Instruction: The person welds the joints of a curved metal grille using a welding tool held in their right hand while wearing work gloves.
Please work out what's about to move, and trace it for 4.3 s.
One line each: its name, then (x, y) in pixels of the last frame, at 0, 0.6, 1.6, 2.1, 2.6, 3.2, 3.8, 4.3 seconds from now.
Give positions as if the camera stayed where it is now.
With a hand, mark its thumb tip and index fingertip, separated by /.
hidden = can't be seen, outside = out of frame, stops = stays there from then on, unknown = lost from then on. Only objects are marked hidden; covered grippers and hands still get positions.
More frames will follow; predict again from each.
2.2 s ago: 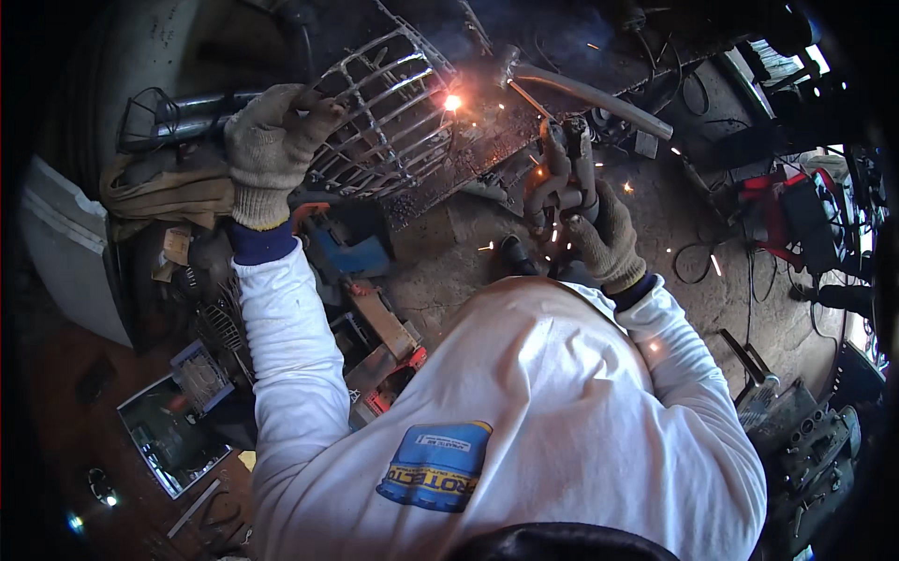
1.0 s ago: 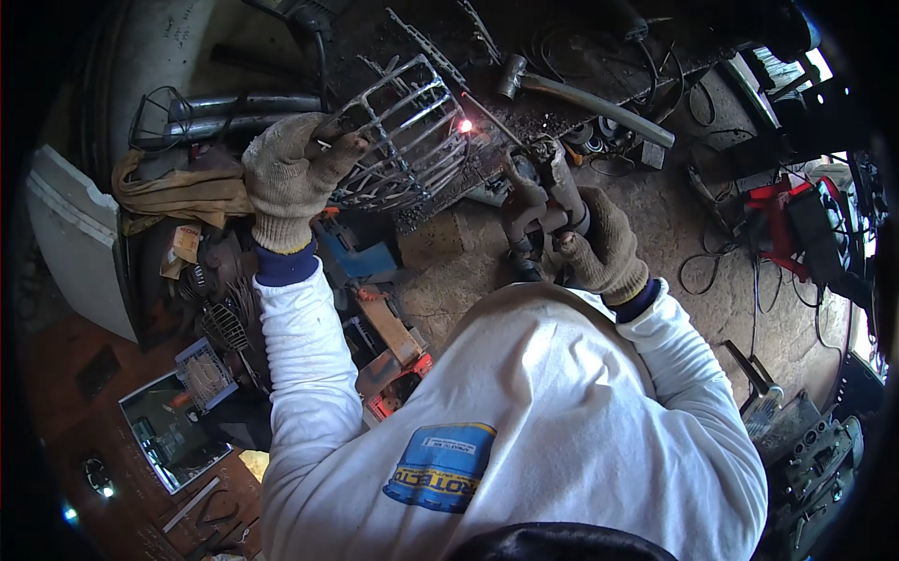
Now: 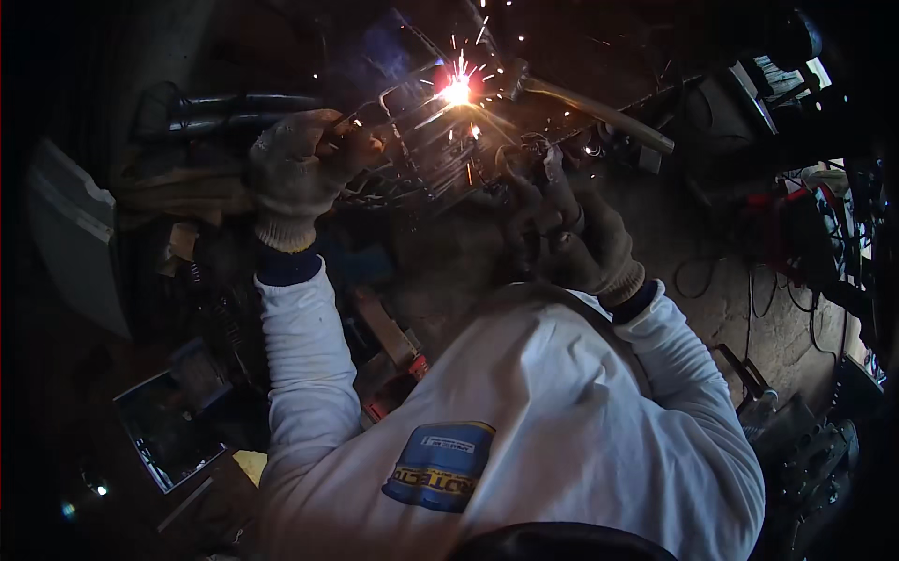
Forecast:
welding electrode holder with rod: (542, 201) (544, 195) (530, 193) (529, 190) (535, 191) (530, 190) (547, 177) (535, 197)
right hand: (556, 243)/(553, 198) (558, 233)/(556, 195) (545, 232)/(545, 191) (540, 229)/(542, 193) (547, 232)/(552, 191) (545, 233)/(549, 191) (563, 227)/(550, 188) (547, 235)/(555, 186)

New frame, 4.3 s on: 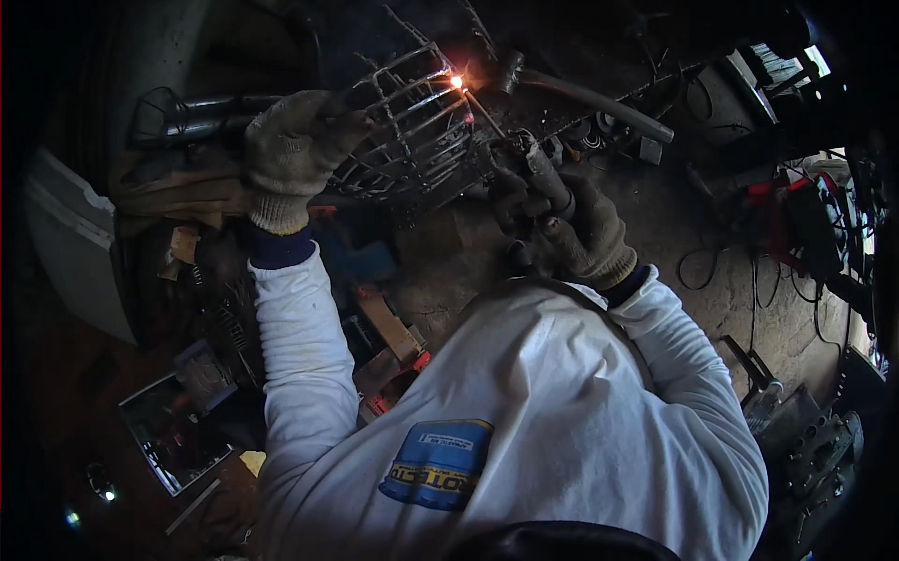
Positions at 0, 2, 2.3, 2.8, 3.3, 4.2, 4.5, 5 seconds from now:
welding electrode holder with rod: (531, 187) (551, 171) (540, 174) (524, 176) (519, 176) (523, 175) (532, 161) (569, 145)
left hand: (363, 121)/(342, 104) (369, 119)/(343, 101) (372, 120)/(338, 103) (343, 130)/(327, 112) (343, 133)/(331, 110) (373, 131)/(339, 109) (371, 134)/(338, 110) (369, 126)/(339, 106)
right hand: (544, 225)/(551, 176) (558, 212)/(564, 175) (551, 216)/(556, 172) (538, 219)/(546, 167) (536, 219)/(544, 165) (536, 219)/(544, 167) (553, 215)/(538, 174) (589, 185)/(564, 157)

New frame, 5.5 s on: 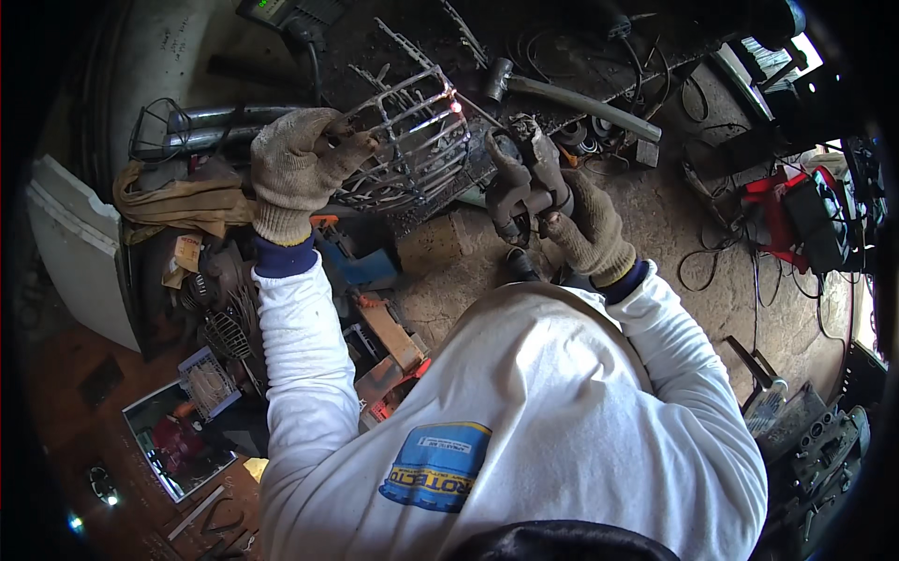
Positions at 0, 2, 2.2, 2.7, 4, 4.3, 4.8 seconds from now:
welding electrode holder with rod: (527, 180) (539, 167) (537, 165) (532, 168) (560, 153) (549, 162) (540, 158)
left hand: (370, 144)/(340, 121) (379, 128)/(355, 108) (389, 128)/(354, 118) (384, 134)/(354, 111) (386, 135)/(357, 115) (393, 135)/(357, 118) (397, 133)/(356, 121)
right hand: (543, 221)/(545, 177) (556, 206)/(543, 173) (553, 209)/(547, 175) (547, 210)/(546, 177) (587, 190)/(562, 165) (574, 207)/(555, 180) (565, 205)/(552, 177)

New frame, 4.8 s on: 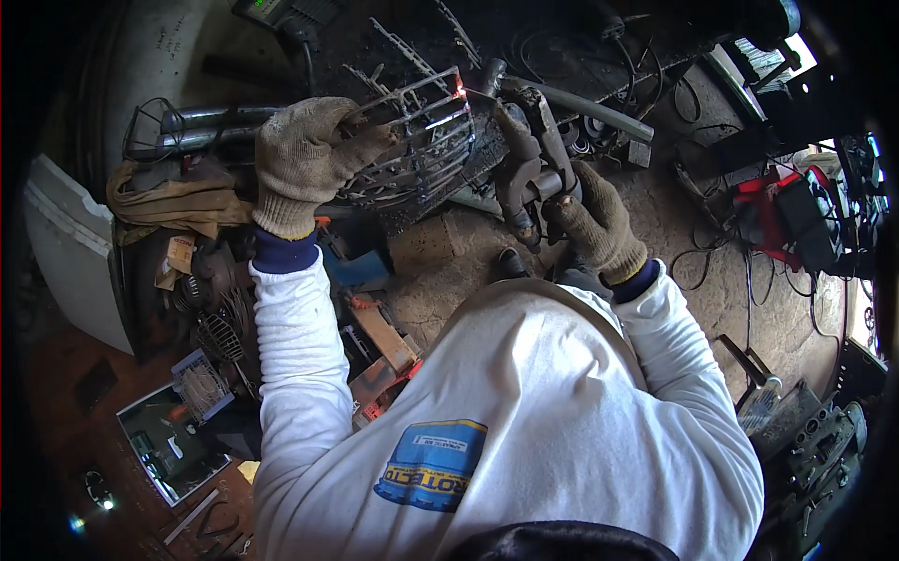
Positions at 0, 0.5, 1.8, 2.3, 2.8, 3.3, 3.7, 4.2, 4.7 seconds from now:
curved metal grille: (405, 140) (405, 140) (411, 156) stops
welding electrode holder with rod: (534, 157) (536, 156) (548, 198) (538, 198) (533, 193) (533, 192) (535, 186) (548, 175) (566, 165)
left hand: (392, 131)/(351, 119) (394, 133)/(356, 115) (439, 110)/(415, 94) (437, 102)/(423, 90) (434, 102)/(422, 90) (398, 61)/(391, 72) (421, 89)/(394, 101) (408, 75)/(384, 92) (402, 59)/(386, 77)
right hand: (558, 203)/(546, 176) (557, 204)/(545, 174) (563, 236)/(567, 200) (552, 230)/(559, 196) (549, 225)/(555, 191) (547, 224)/(557, 192) (549, 222)/(552, 198) (573, 189)/(552, 192) (578, 198)/(558, 193)

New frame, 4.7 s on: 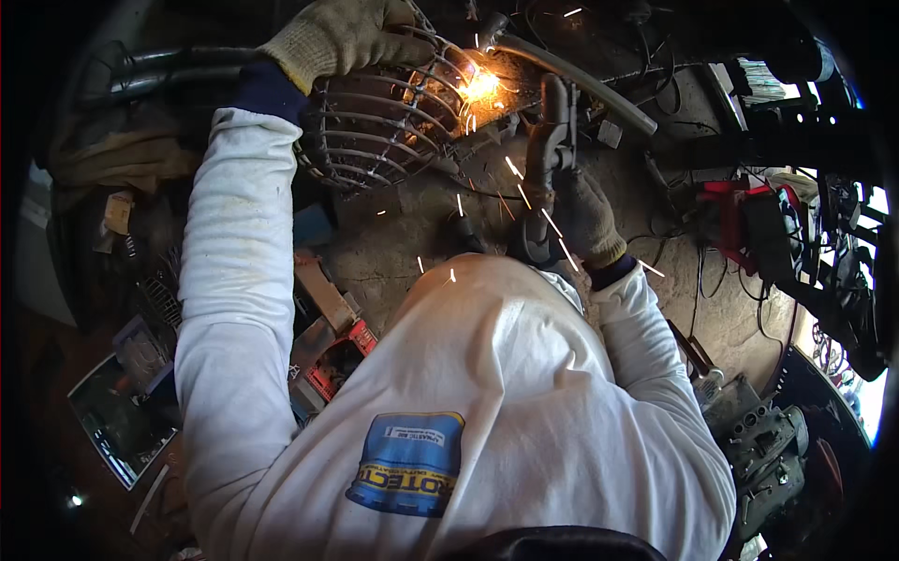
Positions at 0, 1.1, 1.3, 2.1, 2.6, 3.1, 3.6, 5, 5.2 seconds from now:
welding electrode holder with rod: (551, 140) (510, 166) (509, 166) (516, 164) (510, 163) (512, 167) (504, 160) stops
left hand: outside/(366, 13) (422, 54)/(403, 35) (418, 52)/(401, 33) (416, 46)/(399, 41) (425, 54)/(402, 36) (415, 57)/(415, 32) (351, 40)/(369, 18) (404, 37)/(390, 49) (401, 35)/(388, 48)
right hand: (559, 178)/(536, 168) (523, 201)/(531, 168) (521, 202)/(529, 169) (530, 201)/(532, 174) (522, 202)/(528, 171) (522, 197)/(522, 170) (521, 195)/(513, 173) (517, 201)/(520, 175) (516, 199)/(518, 179)

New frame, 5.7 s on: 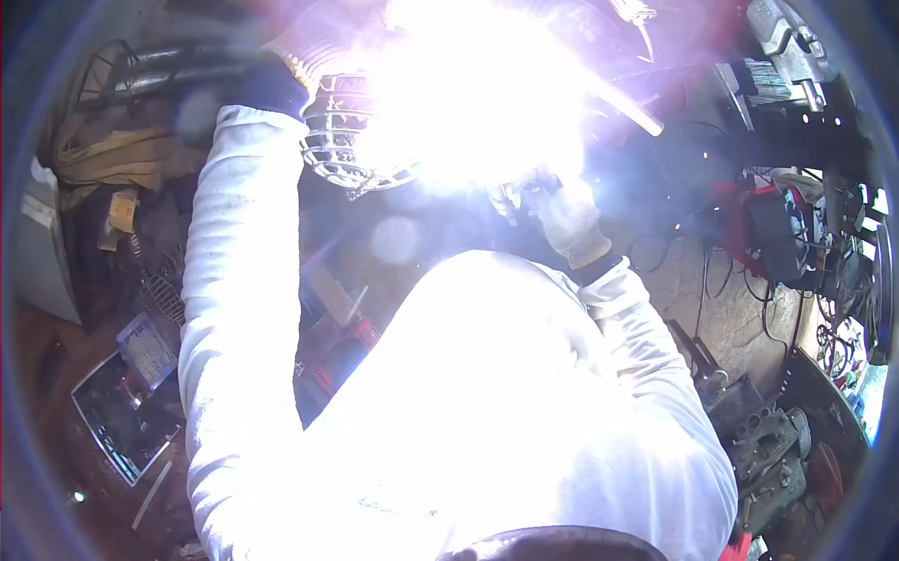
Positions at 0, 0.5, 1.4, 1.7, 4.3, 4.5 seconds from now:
welding electrode holder with rod: (517, 171) (528, 156) (515, 149) (513, 149) (547, 156) (550, 159)
left hand: (402, 20)/(387, 34) (402, 17)/(386, 29) (425, 20)/(412, 28) (370, 23)/(414, 7) (413, 44)/(413, 33) (422, 40)/(416, 34)
right hand: (525, 192)/(520, 176) (540, 189)/(536, 167) (530, 183)/(526, 171) (532, 183)/(523, 170) (559, 188)/(547, 171) (559, 191)/(551, 178)

